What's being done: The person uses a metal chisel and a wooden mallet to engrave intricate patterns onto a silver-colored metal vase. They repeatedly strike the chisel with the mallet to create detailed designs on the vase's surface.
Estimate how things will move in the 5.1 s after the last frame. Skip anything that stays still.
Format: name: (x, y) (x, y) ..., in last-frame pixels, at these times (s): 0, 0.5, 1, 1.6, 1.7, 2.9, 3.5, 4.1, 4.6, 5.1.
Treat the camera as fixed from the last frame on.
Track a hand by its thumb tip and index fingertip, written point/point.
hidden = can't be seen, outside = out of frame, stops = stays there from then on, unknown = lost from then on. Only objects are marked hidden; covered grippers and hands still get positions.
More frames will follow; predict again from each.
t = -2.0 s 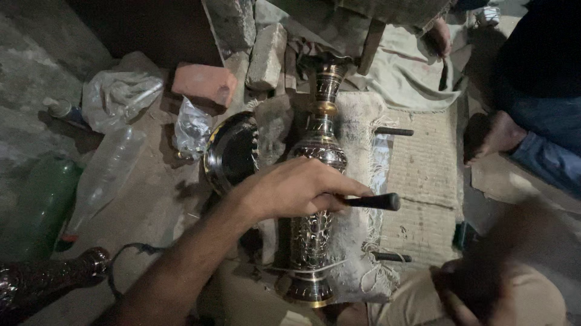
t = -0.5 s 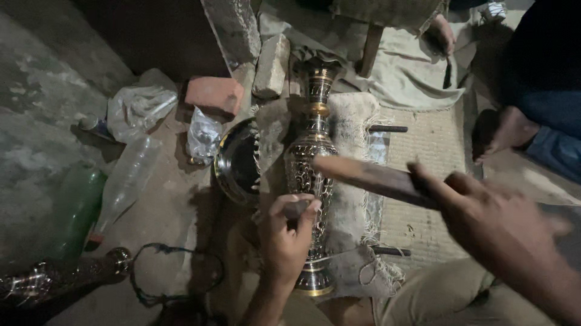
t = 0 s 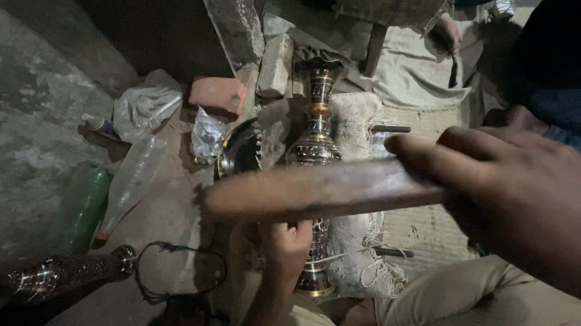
dark metal chisel: hidden hidden hidden hidden hidden (254, 183) (320, 185) (316, 180) (311, 179) (305, 181)
flat wooden mallet stick: (350, 188) (380, 183) (364, 194) (353, 197) (369, 190) (406, 192) (419, 220) (431, 219) (422, 221) (404, 222)
left hand: (307, 209)/(300, 199) (311, 211)/(300, 199) (311, 212)/(301, 199) (304, 210)/(296, 200) (302, 211)/(294, 203) (274, 189)/(258, 172) (303, 192)/(328, 178) (297, 190)/(321, 174) (293, 192)/(316, 174) (284, 189)/(307, 177)
right hand: (445, 196)/(400, 143) (458, 188)/(412, 145) (453, 195)/(413, 148) (443, 201)/(402, 153) (445, 196)/(401, 153) (455, 225)/(448, 183) (398, 269)/(423, 236) (393, 251)/(414, 220) (396, 253)/(423, 223) (403, 258)/(419, 225)

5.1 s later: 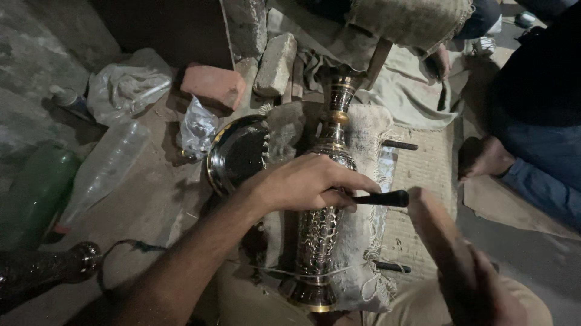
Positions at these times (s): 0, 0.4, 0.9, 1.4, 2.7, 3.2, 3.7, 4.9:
dark metal chisel: (372, 199) (361, 197) (361, 208) (369, 195) (398, 195) (393, 194) (379, 192) (387, 174)
flat wooden mallet stick: (447, 246) (447, 245) (510, 280) (430, 249) (498, 194) (488, 199) (512, 208) (523, 154)
left hand: (345, 206)/(374, 196) (337, 204)/(368, 190) (333, 205)/(366, 199) (362, 221)/(376, 179) (387, 224)/(402, 178) (381, 221)/(399, 181) (368, 220)/(385, 176) (380, 201)/(389, 162)
right hand: (443, 284)/(466, 251) (452, 278)/(473, 246) (446, 283)/(472, 251) (429, 298)/(452, 260) (499, 248)/(525, 203) (537, 208)/(492, 206) (515, 257)/(537, 218) (495, 225)/(516, 189)

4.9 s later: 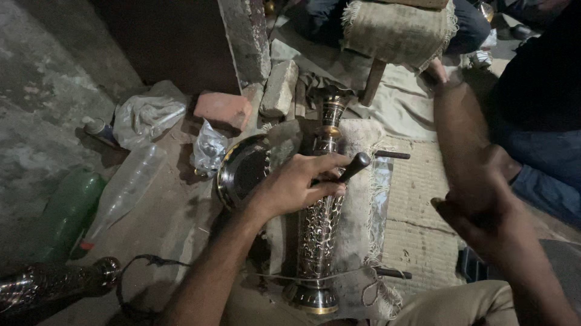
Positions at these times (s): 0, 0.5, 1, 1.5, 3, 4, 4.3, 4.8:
dark metal chisel: (350, 170) (347, 167) (343, 169) (342, 169) (320, 155) stops
flat wooden mallet stick: (465, 149) (426, 156) (452, 174) (461, 163) (395, 143) (411, 114) (391, 137) (418, 127)
left hand: (344, 191)/(353, 161) (340, 188)/(348, 159) (334, 189)/(347, 159) (334, 189)/(347, 159) (320, 176)/(323, 149) (316, 175)/(321, 150) stops
right hand: (448, 210)/(464, 179) (435, 205)/(453, 176) (443, 208)/(453, 184) (444, 211)/(452, 171) (449, 172)/(446, 131) (418, 173)/(432, 124) (435, 173)/(431, 126) (440, 130)/(403, 119)

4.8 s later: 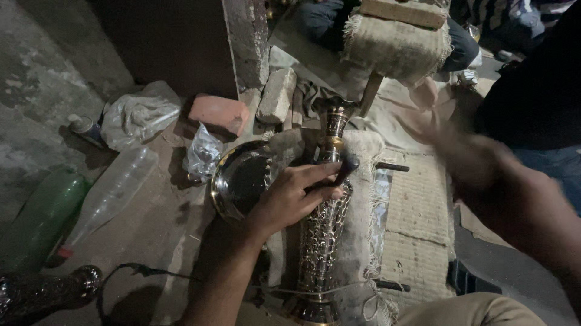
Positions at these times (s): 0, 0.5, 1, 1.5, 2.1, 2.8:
dark metal chisel: (344, 173) (337, 171) (314, 161) (376, 189) (366, 187) (363, 185)
flat wooden mallet stick: (454, 149) (429, 156) (453, 172) (392, 235) (487, 214) (450, 224)
left hand: (340, 195)/(346, 168) (337, 194)/(342, 166) (331, 178)/(326, 158) (365, 208)/(392, 183) (352, 205)/(375, 179) (346, 201)/(370, 183)
right hand: (480, 155)/(435, 140) (467, 183)/(470, 141) (496, 214)/(504, 174) (413, 287)/(426, 255) (443, 259)/(471, 227) (445, 262)/(468, 234)

